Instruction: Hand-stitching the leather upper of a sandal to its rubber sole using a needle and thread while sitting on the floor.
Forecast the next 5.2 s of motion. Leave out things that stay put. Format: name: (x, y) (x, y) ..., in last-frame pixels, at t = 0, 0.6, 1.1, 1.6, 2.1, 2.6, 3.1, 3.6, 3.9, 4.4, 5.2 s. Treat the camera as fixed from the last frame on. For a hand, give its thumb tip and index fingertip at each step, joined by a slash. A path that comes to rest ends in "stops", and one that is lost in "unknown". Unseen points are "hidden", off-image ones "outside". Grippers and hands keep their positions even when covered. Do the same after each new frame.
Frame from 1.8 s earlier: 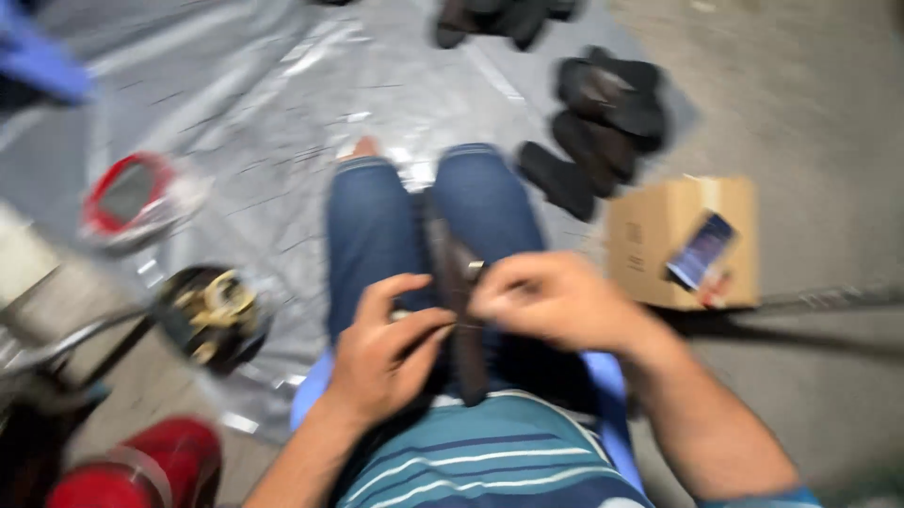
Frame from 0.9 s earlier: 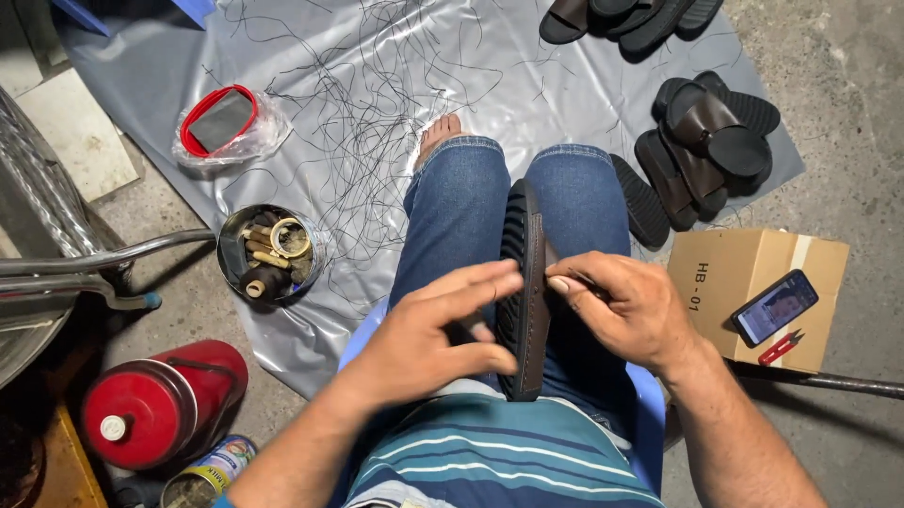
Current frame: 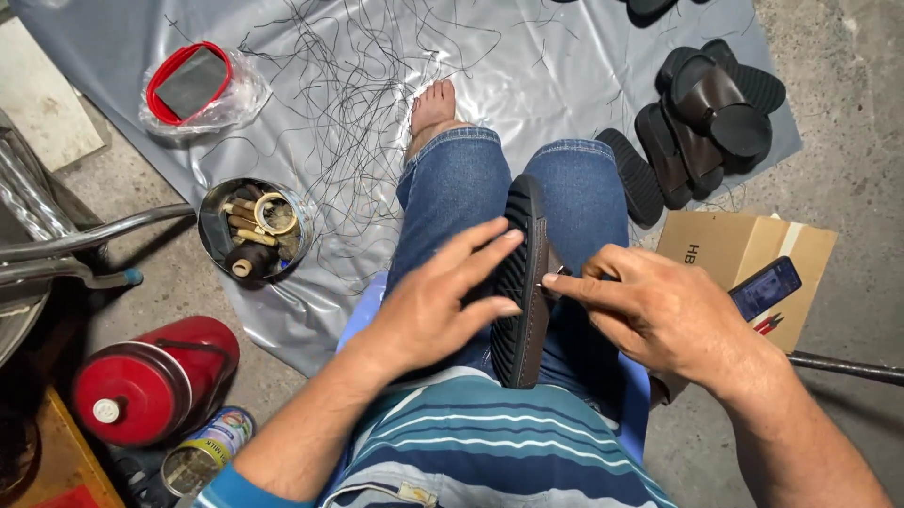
stitching needle awl: (547, 284) (549, 282) (550, 278) (557, 278) (559, 282) (608, 269) (572, 299) (572, 283) (572, 275) (571, 265) (554, 276)
black stitching thread: hidden hidden hidden (506, 296) (548, 285) (590, 275) (559, 297) hidden hidden hidden hidden
left hand: (509, 307)/(513, 236) (523, 310)/(529, 241) (531, 309)/(534, 238) (478, 320)/(486, 312) (522, 297)/(527, 273) (558, 316)/(571, 257) (539, 302)/(545, 293) (527, 318)/(538, 293) (501, 300)/(508, 287) (525, 329)/(526, 268) (492, 277)/(496, 218)
right hand: (591, 308)/(547, 281) (591, 322)/(549, 278) (563, 295)/(549, 278) (571, 301)/(560, 280) (565, 304)/(558, 279) (669, 315)/(622, 262) (582, 304)/(592, 316) (787, 214)/(790, 192) (576, 293)/(567, 281) (564, 266)/(563, 266) (602, 293)/(554, 270)

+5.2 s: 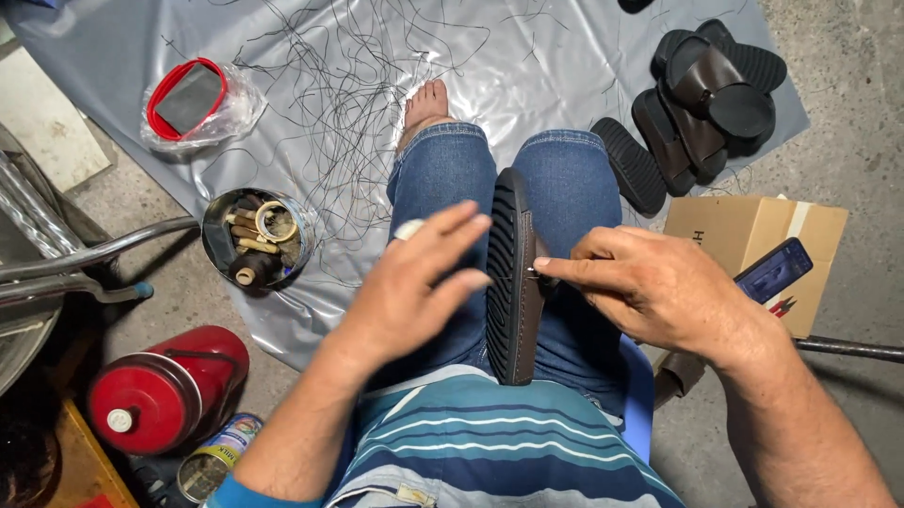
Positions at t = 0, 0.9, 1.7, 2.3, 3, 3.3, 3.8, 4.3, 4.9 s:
brown leather sandal with black rubber sole: (513, 277) (513, 273) (514, 253) (514, 264) stops
stitching needle awl: (538, 270) (539, 265) (545, 259) (591, 249) (538, 281) (566, 284) (611, 158) (676, 232) (542, 255)
black stitching thread: hidden hidden hidden (571, 256) (534, 289) (540, 307) (546, 259) (577, 264) hidden
left hand: (474, 273)/(474, 214) (522, 294)/(521, 225) (509, 294)/(520, 285) (521, 294)/(544, 235) (522, 306)/(525, 292) (510, 304)/(511, 265) (506, 321)/(511, 257) (381, 231)/(395, 264) (516, 286)/(515, 216)
right hand: (589, 285)/(538, 264) (568, 275)/(539, 259) (568, 283)/(542, 257) (652, 292)/(596, 242) (547, 283)/(556, 276) (576, 281)/(582, 293) (594, 169)/(593, 185) (661, 229)/(652, 236) (598, 272)/(543, 252)

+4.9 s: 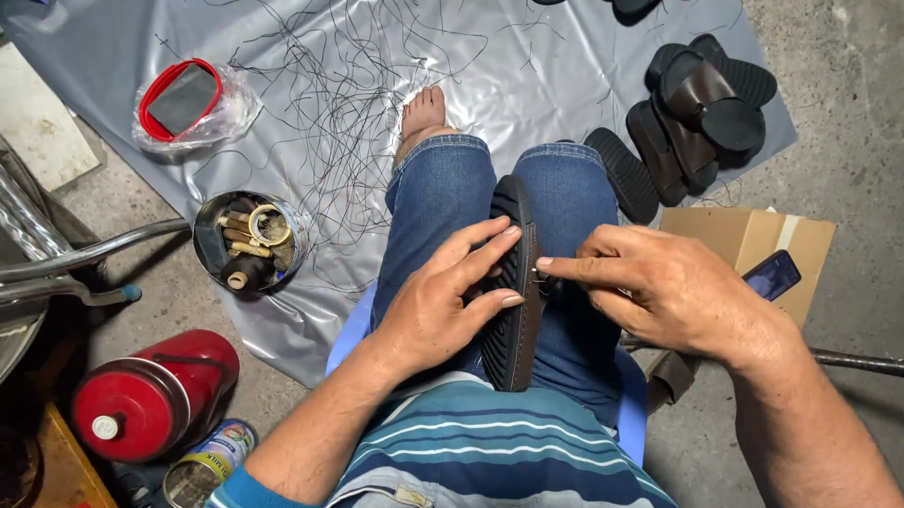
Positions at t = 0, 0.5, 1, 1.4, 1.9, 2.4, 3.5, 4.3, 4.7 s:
stitching needle awl: (540, 270) (541, 272) (531, 265) (539, 268) (538, 265) (588, 258) hidden (673, 189) (542, 263)
black stitching thread: hidden hidden hidden (490, 302) (530, 287) (571, 271) hidden (590, 243) hidden
left hand: (514, 300)/(515, 232) (518, 298)/(519, 235) (524, 292)/(519, 229) (454, 327)/(464, 321) (488, 293)/(532, 239) (545, 293)/(551, 265) (486, 359)/(506, 377) (352, 233)/(352, 230) (510, 295)/(514, 225)
right hand: (595, 288)/(541, 266) (580, 301)/(540, 263) (548, 275)/(543, 263) (565, 290)/(539, 267) (558, 293)/(537, 265) (636, 309)/(596, 239) (602, 166)/(588, 177) (669, 218)/(648, 199) (595, 278)/(543, 258)

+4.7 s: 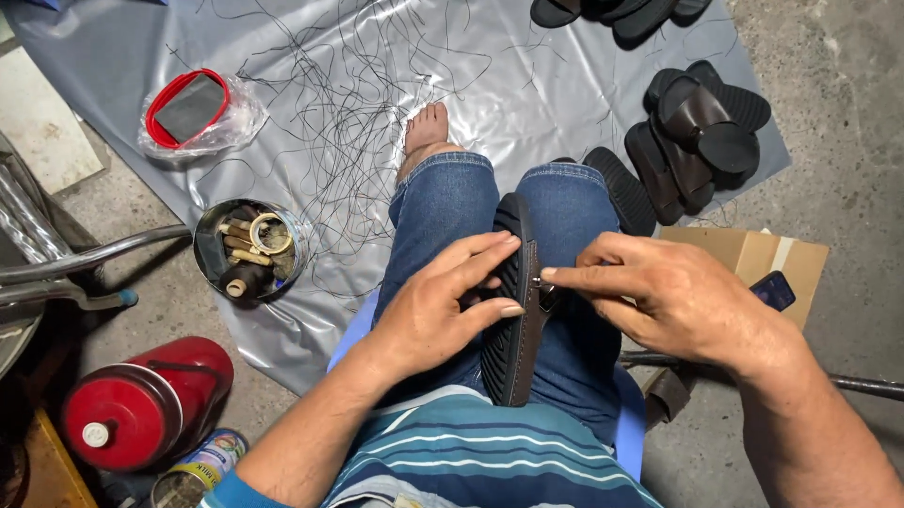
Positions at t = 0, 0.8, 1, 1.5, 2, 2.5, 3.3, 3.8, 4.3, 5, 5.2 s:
stitching needle awl: (542, 281) (541, 274) (535, 275) (535, 274) (535, 273) (590, 261) (551, 284) (549, 299) (607, 144) (575, 261) (549, 316)
black stitching thread: hidden hidden hidden (502, 285) (503, 273) (566, 269) (546, 296) (540, 313) hidden hidden hidden
left hand: (511, 312)/(516, 243) (519, 305)/(522, 244) (516, 303)/(517, 244) (488, 303)/(488, 277) (498, 288)/(500, 262) (534, 313)/(543, 255) (533, 305)/(544, 272) (513, 321)/(522, 310) (456, 345)/(482, 364) (517, 344)/(494, 242) (525, 340)/(509, 260)
right hand: (594, 297)/(544, 276) (579, 303)/(542, 270) (573, 287)/(538, 274) (554, 293)/(542, 272) (555, 300)/(536, 272) (662, 294)/(604, 250) (558, 293)/(567, 305) (554, 294)/(555, 301) (580, 175)/(579, 188) (580, 258)/(572, 269) (552, 327)/(549, 333)

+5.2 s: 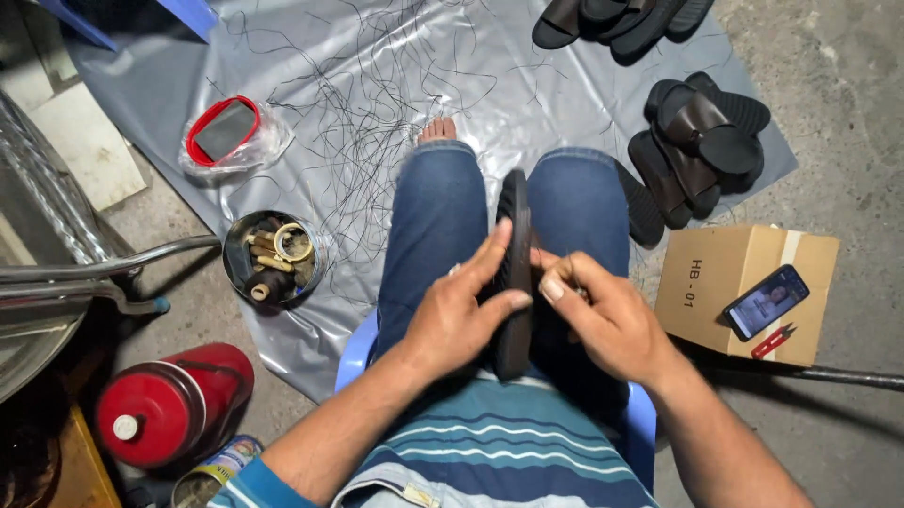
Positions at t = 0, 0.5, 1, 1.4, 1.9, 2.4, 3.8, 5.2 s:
brown leather sandal with black rubber sole: (514, 275) (500, 269) (508, 245) stops
stitching needle awl: (548, 274) (553, 287) (640, 213) (519, 229) (517, 224) (520, 222) (515, 212) (583, 222)
black stitching thread: hidden hidden hidden hidden hidden hidden (492, 218) (528, 216)
left hand: (526, 295)/(509, 220) (507, 301)/(490, 247) (358, 230)/(363, 245) (492, 261)/(488, 197) (496, 254)/(492, 192) (503, 248)/(500, 192) (482, 230)/(485, 207) (515, 215)/(521, 201)
right hand: (551, 282)/(549, 291) (534, 289)/(531, 299) (630, 243)/(627, 220) (567, 246)/(522, 222) (570, 237)/(517, 219) (560, 248)/(522, 215) (542, 232)/(519, 208) (545, 247)/(535, 196)

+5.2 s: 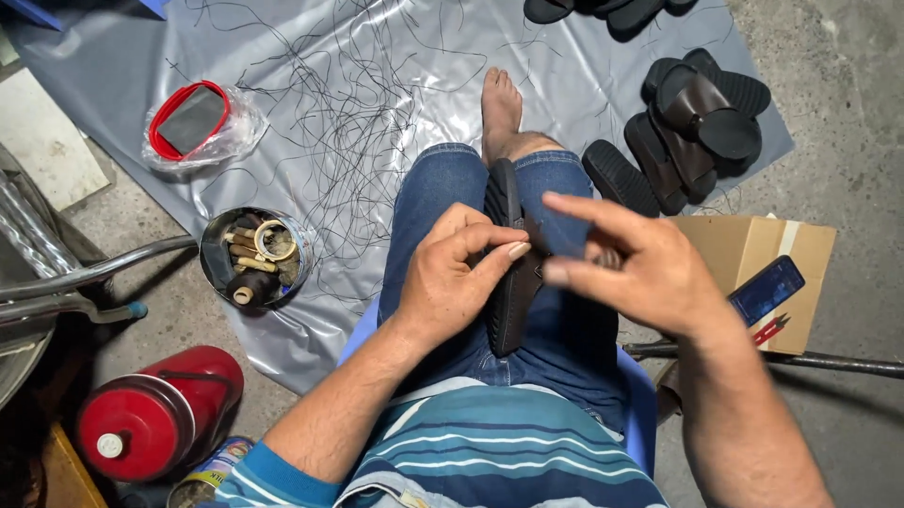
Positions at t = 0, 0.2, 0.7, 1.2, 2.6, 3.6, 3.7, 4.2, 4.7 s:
stitching needle awl: (593, 251) (533, 247) (525, 255) (598, 151) hidden (532, 231) (530, 232) (542, 232) (538, 226)
black stitching thread: (534, 246) (522, 242) (517, 269) hidden hidden hidden hidden hidden hidden
left hand: (519, 244)/(525, 229) (512, 242)/(521, 230) (500, 283)/(509, 269) (362, 304)/(383, 263) (326, 242)/(329, 233) (506, 262)/(507, 194) (506, 262)/(506, 196) (522, 259)/(522, 194) (525, 256)/(524, 194)
right hand: (553, 279)/(541, 222) (531, 252)/(522, 242) (529, 272)/(533, 270) (565, 150)/(552, 166) (658, 192)/(631, 204) (585, 245)/(534, 225) (587, 244)/(533, 226) (584, 265)/(544, 223) (557, 234)/(542, 223)

